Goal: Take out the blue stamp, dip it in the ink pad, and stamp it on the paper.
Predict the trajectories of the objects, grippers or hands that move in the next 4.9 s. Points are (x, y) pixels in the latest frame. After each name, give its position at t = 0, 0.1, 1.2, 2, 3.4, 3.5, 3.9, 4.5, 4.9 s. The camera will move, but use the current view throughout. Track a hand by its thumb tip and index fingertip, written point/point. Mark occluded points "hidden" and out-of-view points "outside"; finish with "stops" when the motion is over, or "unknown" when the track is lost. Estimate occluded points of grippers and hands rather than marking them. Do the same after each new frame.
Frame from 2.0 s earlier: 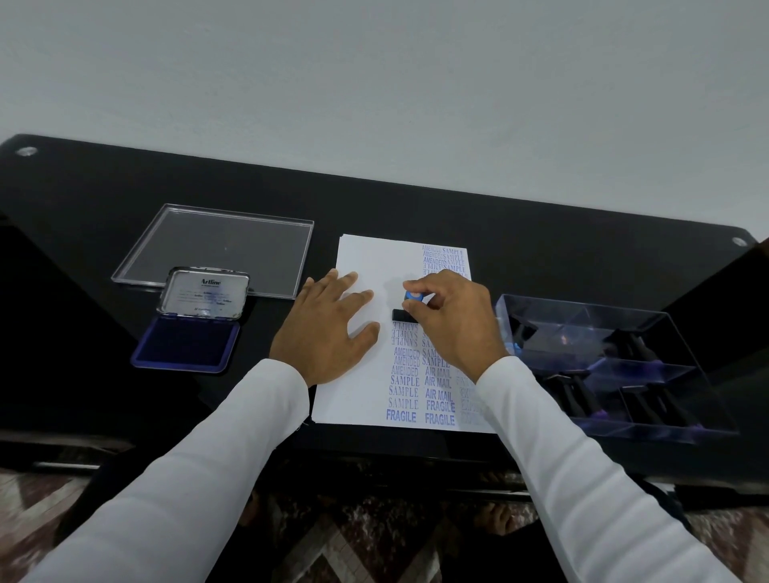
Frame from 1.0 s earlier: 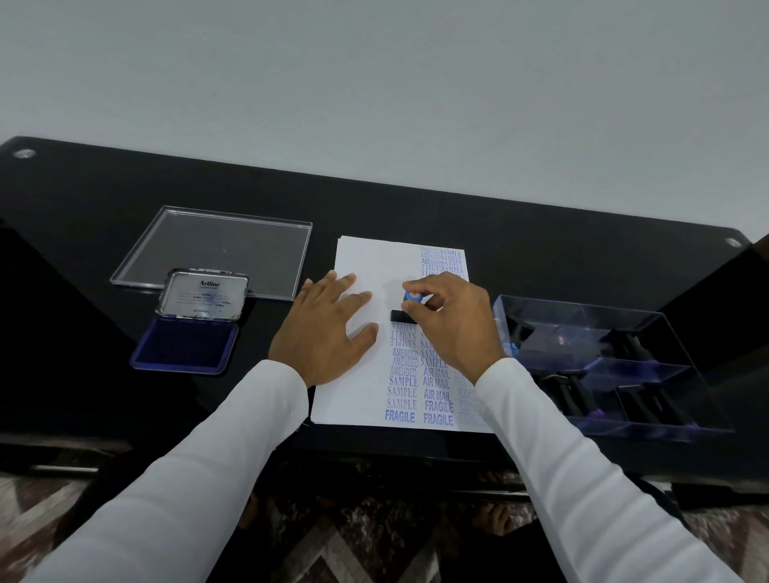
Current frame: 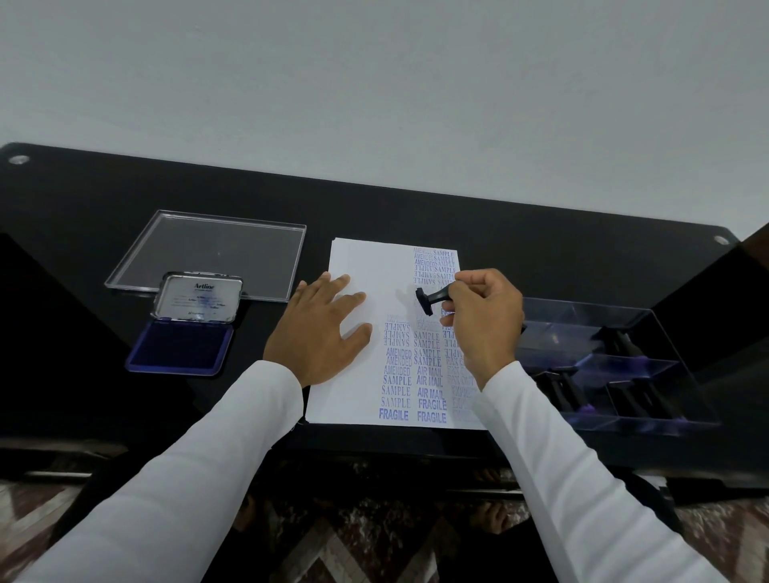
black rubber stamp with blue top: (436, 297) (436, 297) (435, 298) (321, 297) (164, 332) stops
left hand: (370, 322)/(363, 291) (369, 322)/(362, 291) (369, 321)/(362, 291) (251, 335)/(235, 292) (129, 376)/(120, 336) stops
right hand: (458, 280)/(458, 273) (459, 281)/(459, 274) (456, 282)/(457, 275) (344, 278)/(339, 269) (158, 325)/(156, 304) (159, 324)/(156, 303) (153, 332)/(155, 312) (155, 331)/(154, 311) (156, 324)/(154, 299)

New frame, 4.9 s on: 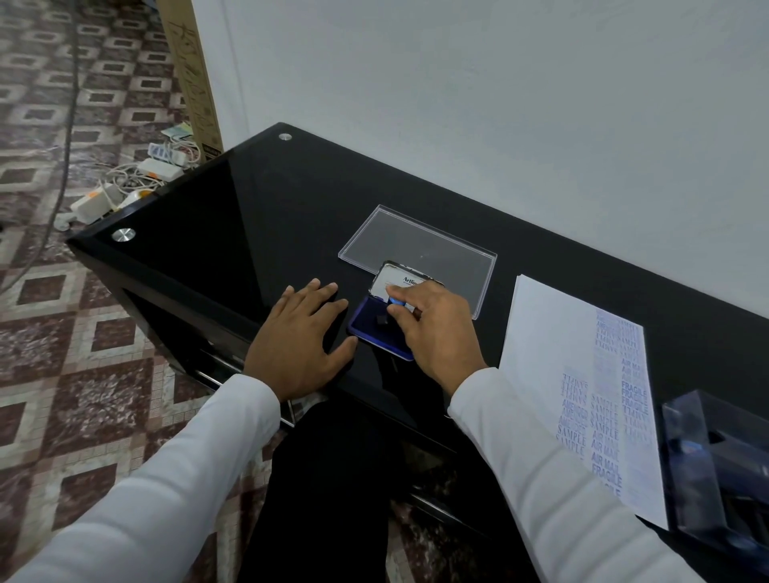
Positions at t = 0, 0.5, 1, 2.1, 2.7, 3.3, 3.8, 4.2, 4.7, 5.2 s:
black rubber stamp with blue top: (394, 311) (395, 314) (395, 313) (396, 315) (394, 313) (396, 312) (491, 329) (592, 354) (607, 355) (596, 357)
left hand: (355, 336)/(344, 298) (355, 336)/(344, 298) (355, 336)/(344, 298) (355, 336)/(343, 299) (354, 335)/(344, 298) (359, 334)/(346, 294) (447, 340)/(432, 298) (537, 362)/(528, 318) (560, 357)/(557, 320) (556, 360)/(545, 328)
right hand: (395, 304)/(394, 283) (393, 308)/(393, 291) (393, 305)/(393, 285) (394, 310)/(394, 292) (394, 307)/(395, 287) (397, 306)/(397, 284) (494, 323)/(495, 304) (596, 346)/(599, 327) (609, 348)/(612, 331) (600, 350)/(601, 333)

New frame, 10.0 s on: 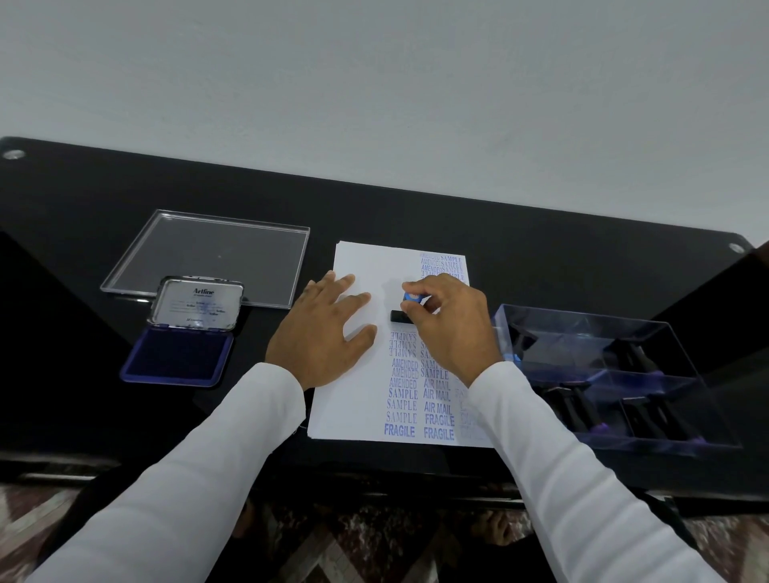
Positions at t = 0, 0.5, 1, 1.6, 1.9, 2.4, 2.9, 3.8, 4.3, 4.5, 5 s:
black rubber stamp with blue top: (407, 308) (407, 307) (408, 308) (442, 295) (449, 296) (449, 300) (447, 302) (325, 301) (191, 328) (161, 339) (157, 342)
left hand: (374, 324)/(365, 293) (374, 324)/(366, 292) (375, 323)/(366, 290) (373, 323)/(367, 289) (373, 323)/(367, 290) (375, 323)/(367, 291) (374, 324)/(366, 290) (261, 338)/(243, 286) (131, 379)/(105, 328) (118, 388)/(92, 340) (120, 388)/(111, 344)
right hand: (408, 299)/(407, 286) (407, 298)/(408, 283) (407, 299)/(409, 280) (458, 285)/(457, 275) (469, 283)/(469, 277) (469, 284)/(470, 279) (465, 284)/(467, 280) (336, 281)/(338, 273) (189, 320)/(190, 303) (154, 333)/(156, 311) (152, 336)/(152, 311)

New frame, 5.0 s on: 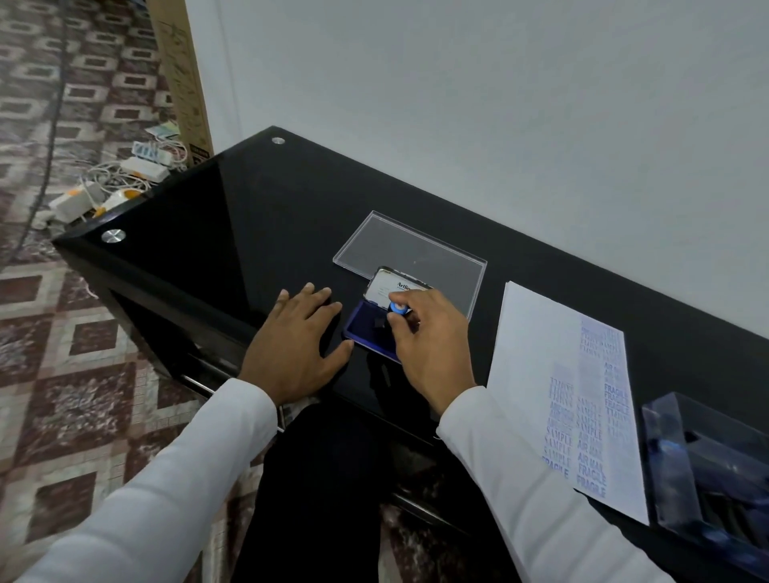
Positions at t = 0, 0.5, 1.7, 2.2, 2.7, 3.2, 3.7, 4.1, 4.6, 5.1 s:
right hand: (395, 310)/(396, 291) (393, 310)/(394, 291) (393, 311)/(394, 292) (393, 310)/(395, 290) (393, 318)/(394, 306) (393, 313)/(395, 292) (392, 319)/(393, 307) (394, 312)/(395, 291) (392, 315)/(393, 299) (392, 319)/(393, 304)

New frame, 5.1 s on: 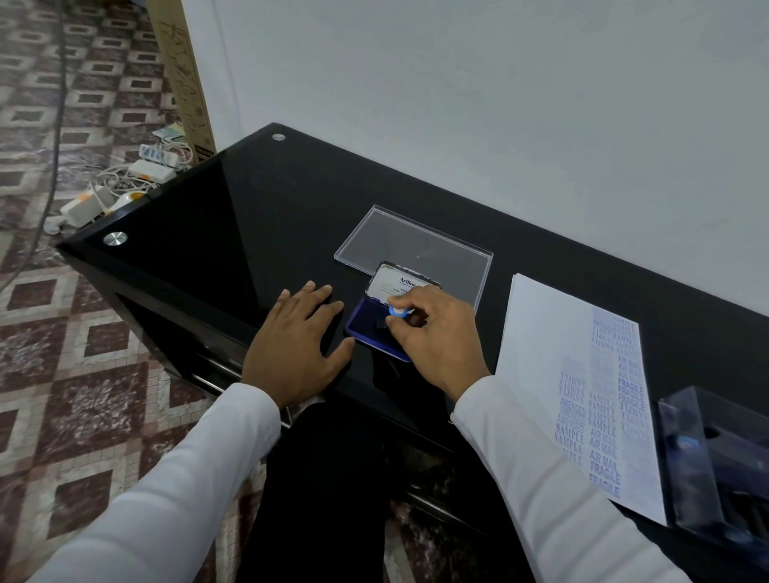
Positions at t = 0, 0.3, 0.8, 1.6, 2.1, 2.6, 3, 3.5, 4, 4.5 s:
black rubber stamp with blue top: (394, 317) (394, 314) (394, 314) (395, 315) (480, 333) (599, 368) (620, 360) (602, 343) (596, 346) (594, 347)
left hand: (352, 338)/(339, 300) (352, 337)/(338, 301) (352, 337)/(339, 301) (353, 336)/(340, 297) (435, 346)/(419, 305) (542, 377)/(527, 332) (564, 365)/(557, 324) (557, 347)/(552, 313) (554, 347)/(547, 319) (557, 349)/(545, 320)
right hand: (393, 315)/(394, 300) (393, 310)/(394, 290) (394, 311)/(394, 292) (396, 311)/(396, 289) (480, 330)/(480, 309) (604, 361)/(606, 344) (625, 351)/(628, 334) (607, 336)/(609, 319) (600, 338)/(603, 321) (598, 338)/(598, 323)

